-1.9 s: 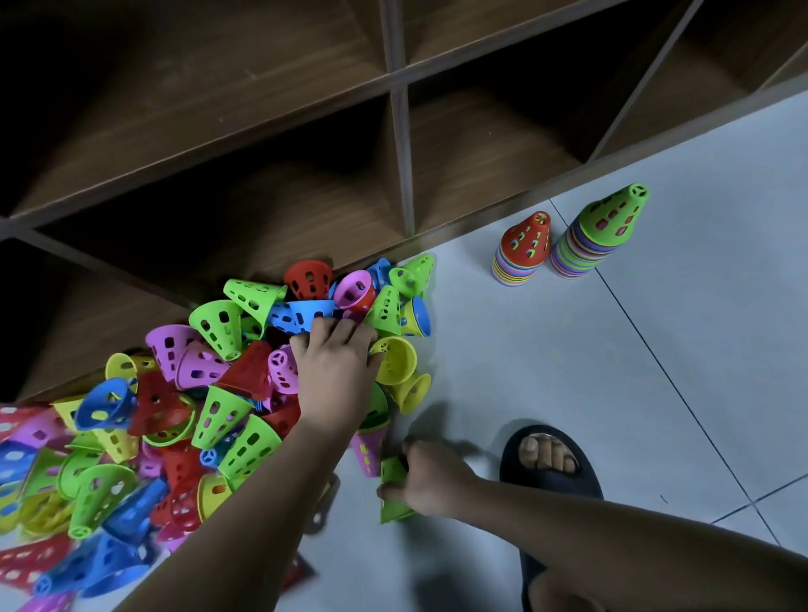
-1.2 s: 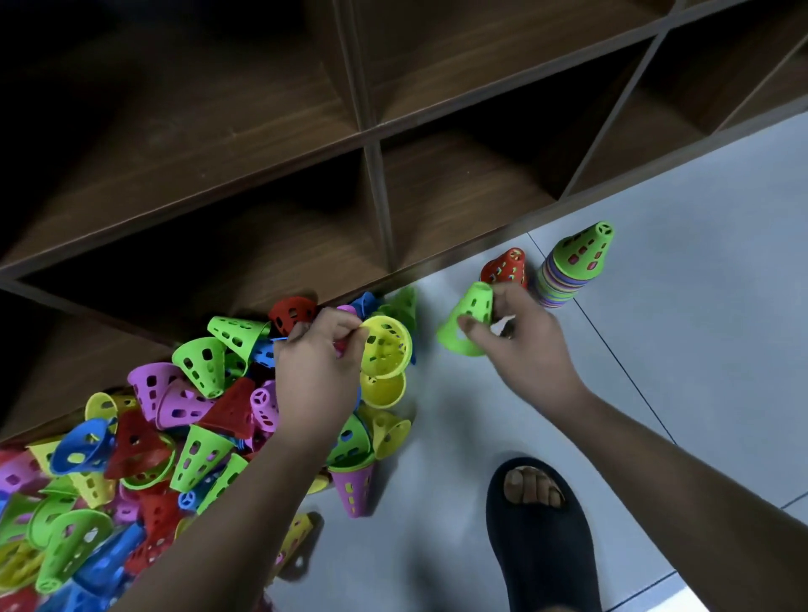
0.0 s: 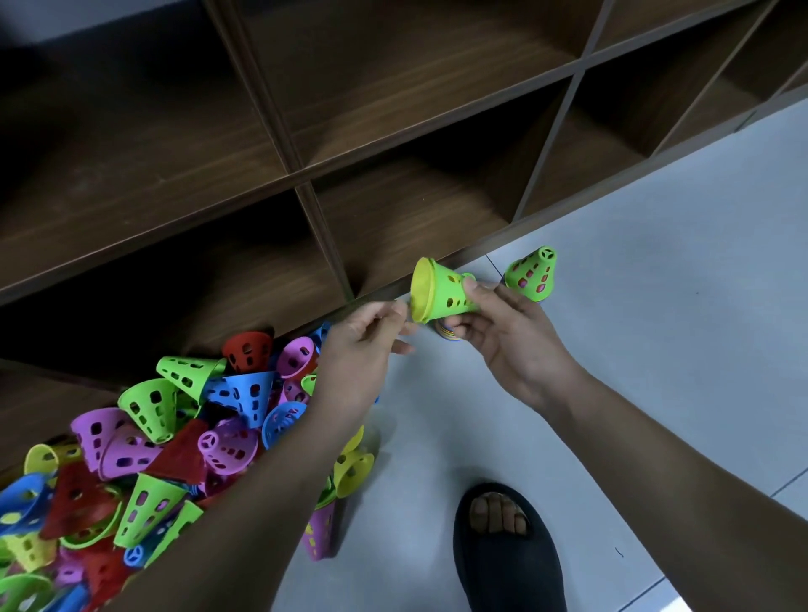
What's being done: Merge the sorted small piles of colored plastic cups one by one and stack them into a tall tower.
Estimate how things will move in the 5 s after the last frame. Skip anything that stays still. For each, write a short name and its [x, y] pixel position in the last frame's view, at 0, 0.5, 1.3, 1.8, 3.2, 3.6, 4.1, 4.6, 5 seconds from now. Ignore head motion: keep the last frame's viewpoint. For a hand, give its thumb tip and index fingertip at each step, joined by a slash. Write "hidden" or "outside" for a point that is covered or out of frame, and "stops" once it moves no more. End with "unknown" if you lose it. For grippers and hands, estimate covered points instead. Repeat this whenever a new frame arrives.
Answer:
yellow plastic cone cup: [422, 290] [452, 280] [452, 280] [467, 298] hidden hidden hidden hidden hidden
green plastic cone cup: [448, 291] [493, 257] [471, 278] [492, 268] [456, 298] stops
yellow cone cup with blue cup inside: [362, 381] [362, 381] hidden hidden [357, 390] [380, 385] [396, 382] [396, 382] hidden
yellow plastic cone cup: [352, 439] [352, 439] [352, 439] [352, 439] [352, 439] [352, 439] [350, 421] [356, 419] [369, 390]
yellow plastic cone cup: [352, 473] [352, 473] [352, 473] [352, 473] [352, 473] [369, 484] [366, 471] [369, 483] [369, 464]
left hand: [397, 305]/[408, 313] [354, 430]/[351, 406] [407, 325]/[406, 295] [438, 314]/[465, 273] [356, 516]/[352, 483] [372, 516]/[364, 496] [384, 518]/[367, 487] [370, 508]/[364, 498] [376, 475]/[360, 450]
right hand: [468, 283]/[457, 289] [497, 254]/[512, 245] [479, 265]/[494, 266] [506, 257]/[520, 255] [364, 398]/[376, 403] [405, 385]/[405, 395] [374, 412]/[392, 436] [377, 424]/[385, 429] [400, 395]/[401, 396]

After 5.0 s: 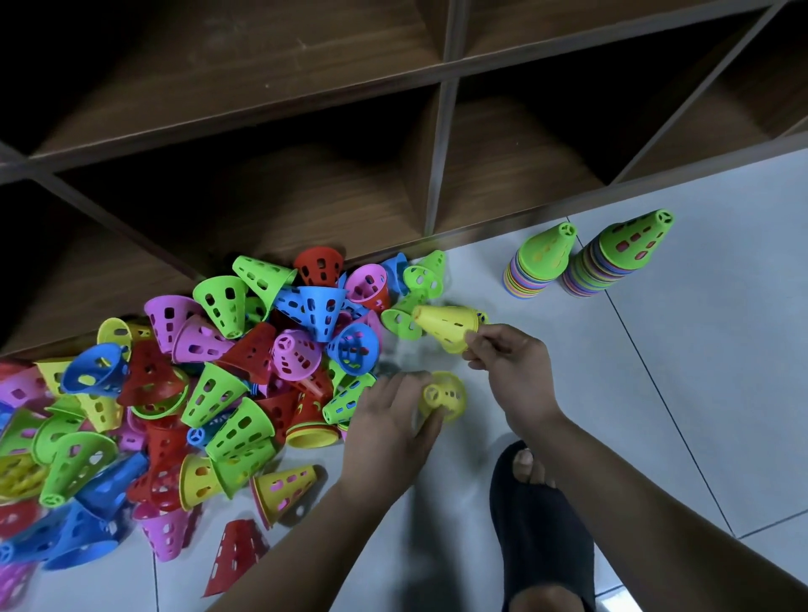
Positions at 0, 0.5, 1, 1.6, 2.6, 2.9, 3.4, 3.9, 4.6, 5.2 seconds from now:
yellow plastic cone cup: [448, 326] [479, 329] hidden hidden hidden hidden hidden hidden hidden hidden
yellow plastic cone cup: [442, 395] [472, 312] [469, 320] [463, 333] [463, 333] [463, 333] hidden hidden hidden hidden
green plastic cone cup: [403, 317] [403, 317] [403, 317] [418, 310] [420, 316] [421, 300] [458, 323] [455, 337] stops
green plastic cone cup: [425, 274] [425, 274] [425, 274] [425, 274] [443, 258] [479, 298] hidden hidden hidden hidden
pink cone cup with green cup inside: [369, 452] [369, 452] [369, 452] [369, 452] [369, 452] [369, 452] [369, 452] [369, 452] [374, 446] [410, 429]
green plastic cone cup: [348, 399] [348, 399] [348, 399] [348, 399] [348, 399] [348, 399] [348, 399] [348, 399] [360, 399] [394, 385]
left hand: [440, 408]/[427, 382] [469, 321]/[453, 297] [469, 330]/[463, 299] [424, 330]/[409, 305] [444, 334]/[404, 302] [445, 320]/[414, 287] [472, 349]/[450, 298] [365, 375]/[371, 335] [345, 439]/[335, 402] [384, 400]/[395, 361]
right hand: [472, 337]/[471, 339] [501, 338]/[498, 340] [510, 331]/[502, 334] [429, 275]/[437, 271] [436, 266]/[463, 246] [473, 329]/[501, 284] [477, 380]/[473, 347] [391, 423]/[403, 404] [384, 435]/[389, 434] [429, 413]/[429, 414]

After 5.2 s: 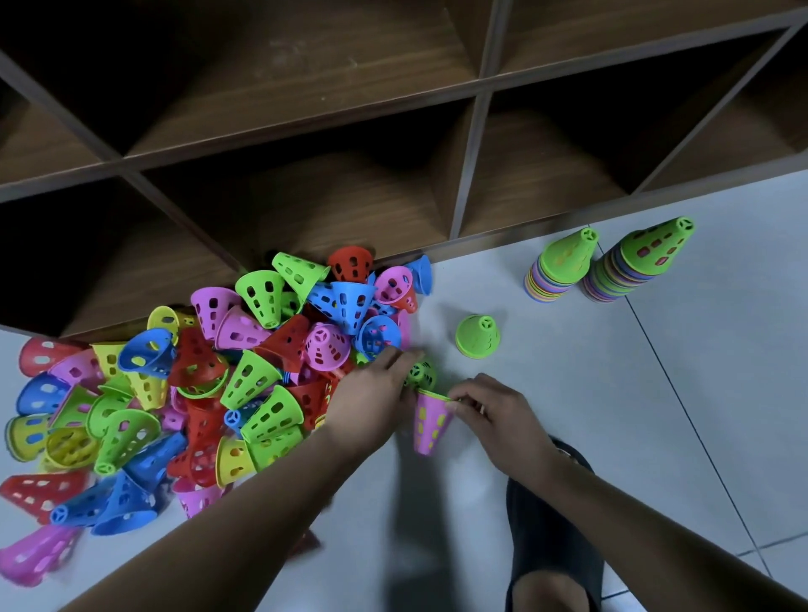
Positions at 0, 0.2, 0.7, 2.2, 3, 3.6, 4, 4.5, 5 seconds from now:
pink cone cup with green cup inside: [432, 420] [461, 384] [488, 332] hidden hidden hidden hidden hidden hidden
green plastic cone cup: [420, 375] [425, 376] [458, 346] [473, 320] [468, 337] [483, 331] stops
blue plastic cone cup: hidden hidden [433, 372] [433, 372] [433, 372] [427, 378] [423, 383] [421, 393] [550, 305]
blue plastic cone cup: [379, 337] [379, 337] [379, 337] [388, 345] [390, 348] [388, 330] [383, 319] [409, 307] [478, 282]
left hand: [408, 391]/[420, 355] [417, 377]/[420, 357] [445, 352]/[438, 328] [389, 370]/[383, 319] [392, 369]/[377, 329] [395, 359]/[387, 314] [407, 338]/[379, 292] [417, 324]/[380, 289] [479, 311]/[449, 283]
right hand: [451, 404]/[451, 405] [490, 377]/[488, 382] [510, 334]/[505, 345] [462, 331]/[474, 288] [458, 357]/[463, 327] [444, 386]/[434, 367] [444, 391]/[437, 362] [422, 397]/[422, 373] [561, 317]/[573, 294]

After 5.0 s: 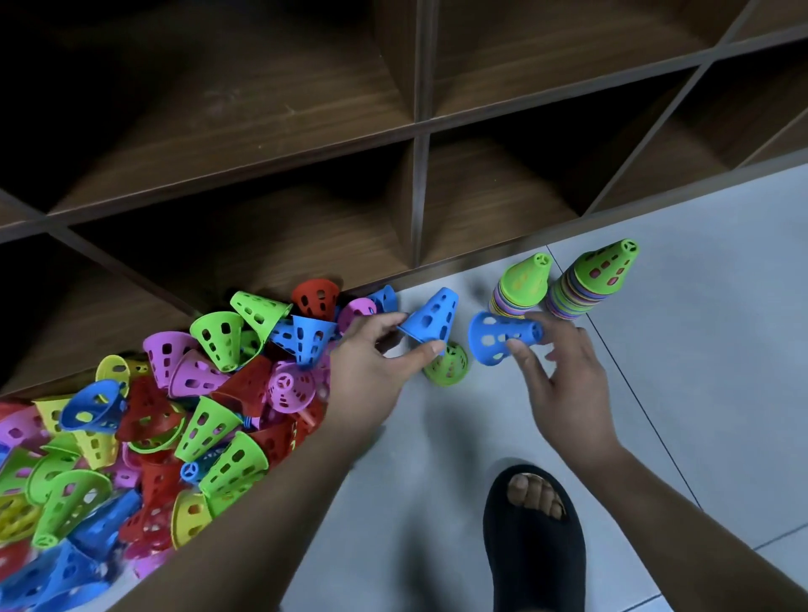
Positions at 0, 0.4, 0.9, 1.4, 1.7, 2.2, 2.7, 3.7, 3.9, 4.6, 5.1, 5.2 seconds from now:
blue plastic cone cup: [502, 336] [499, 315] [458, 350] [499, 331] [500, 340] [490, 344] [454, 350] hidden hidden hidden hidden hidden
blue plastic cone cup: [431, 317] [458, 346] [444, 363] [444, 363] [444, 363] [444, 363] [444, 363] hidden hidden hidden hidden hidden
pink plastic cone cup: hidden [349, 387] [349, 387] [362, 389] [364, 392] [380, 390] [382, 330] [444, 360] stops
green plastic cone cup: hidden hidden hidden hidden hidden hidden hidden hidden [359, 439] [354, 424] [354, 375] [358, 368]
red cone cup with pink cup inside: [357, 312] [357, 312] [357, 312] [357, 312] [357, 312] [357, 312] [357, 312] [357, 312] [357, 312] [366, 323] [403, 299] [426, 309]
left hand: [438, 344]/[407, 316] [469, 367]/[445, 339] [424, 397]/[410, 373] [364, 414]/[355, 384] [373, 404]/[354, 382] [382, 390]/[376, 376] [404, 339]/[373, 311] [381, 426]/[372, 399] [360, 449]/[351, 425] [335, 416]/[336, 404] [333, 363]/[335, 359] [336, 355]/[340, 353]
right hand: [518, 345]/[528, 321] [517, 320]/[524, 294] [468, 353]/[469, 332] [512, 364]/[510, 327] [519, 367]/[506, 342] [511, 352]/[513, 352] [482, 354]/[475, 375] [441, 414]/[435, 418] [405, 388]/[399, 378] [411, 357]/[390, 338] [429, 307]/[434, 306] [455, 314]/[455, 315]

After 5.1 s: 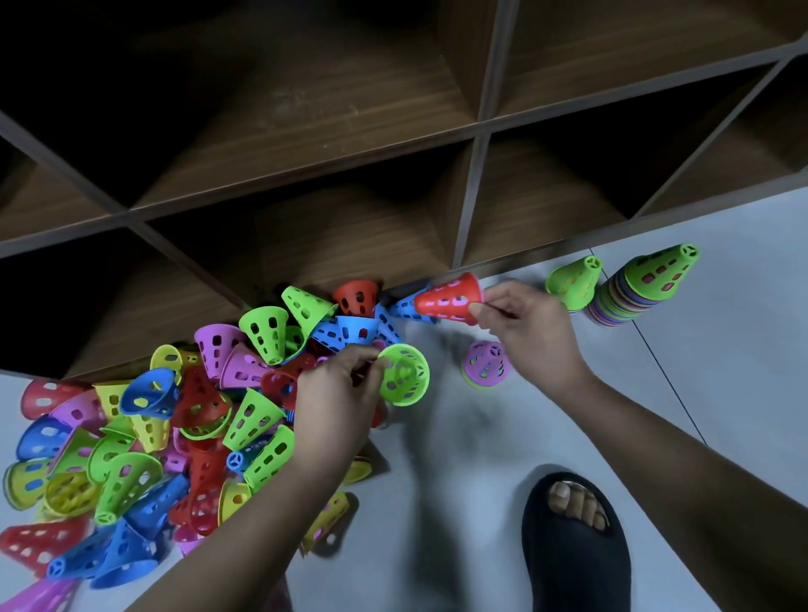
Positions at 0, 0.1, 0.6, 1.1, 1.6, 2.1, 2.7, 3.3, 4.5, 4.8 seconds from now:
green plastic cone cup: [401, 374] [406, 366] [468, 327] [502, 336] [519, 335] [486, 359] [415, 369] hidden hidden hidden
red cone cup with pink cup inside: [451, 299] [474, 310] [492, 360] [496, 367] [496, 367] hidden hidden hidden hidden hidden
blue plastic cone cup: [356, 331] [356, 331] [356, 331] [356, 331] [377, 330] [365, 335] [356, 331] [412, 356] hidden hidden
blue plastic cone cup: [409, 307] [409, 307] [409, 307] [409, 307] [409, 307] [409, 307] [409, 307] [419, 304] [410, 368] [410, 368]
pink plastic cone cup: [345, 384] [345, 384] [345, 384] [345, 384] hidden hidden hidden hidden [352, 387] [374, 359]
left hand: [380, 360]/[382, 357] [383, 353]/[387, 351] [433, 323]/[440, 326] [475, 332]/[473, 336] [393, 344]/[377, 311] [381, 348]/[349, 315] [372, 347]/[344, 307] [419, 373]/[408, 331] [358, 398]/[348, 368] [374, 366]/[358, 339]
right hand: [476, 308]/[481, 307] [502, 316]/[502, 317] [521, 360]/[515, 363] [528, 307]/[506, 328] [512, 332]/[531, 300] [479, 367]/[488, 340] [413, 384]/[413, 347] [432, 321]/[427, 312] [444, 340]/[432, 340] [406, 318]/[383, 306]

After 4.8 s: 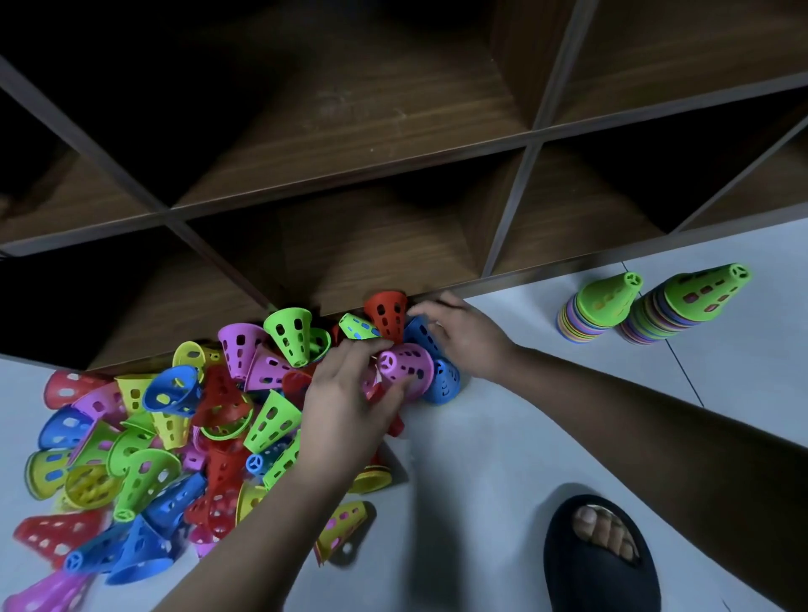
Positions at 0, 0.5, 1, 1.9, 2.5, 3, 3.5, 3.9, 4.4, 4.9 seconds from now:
pink plastic cone cup: [405, 370] [439, 373] [443, 381] hidden hidden hidden hidden hidden hidden hidden
blue plastic cone cup: [420, 333] [431, 327] [457, 293] [437, 380] [437, 380] [437, 380] hidden hidden hidden hidden
green plastic cone cup: [359, 328] [359, 328] [359, 328] [369, 337] [383, 329] [388, 325] [427, 351] [439, 381] stops
red plastic cone cup: [386, 313] [386, 313] [386, 313] [386, 313] [404, 314] [450, 304] [439, 390] hidden hidden hidden
left hand: [405, 377]/[388, 348] [439, 380]/[434, 349] [434, 393]/[429, 355] [367, 316]/[345, 301] [391, 327]/[376, 301] [392, 313]/[369, 290] [426, 348]/[412, 319] [422, 396]/[433, 365] [397, 378]/[389, 355] [401, 368]/[396, 366]
right hand: [433, 326]/[410, 313] [450, 323]/[449, 320] [486, 296]/[488, 311] [421, 328]/[433, 327] [403, 336]/[404, 332] [465, 308]/[467, 305] [461, 377]/[462, 364] [466, 365]/[458, 354] [399, 321]/[378, 300] [389, 323]/[382, 320]

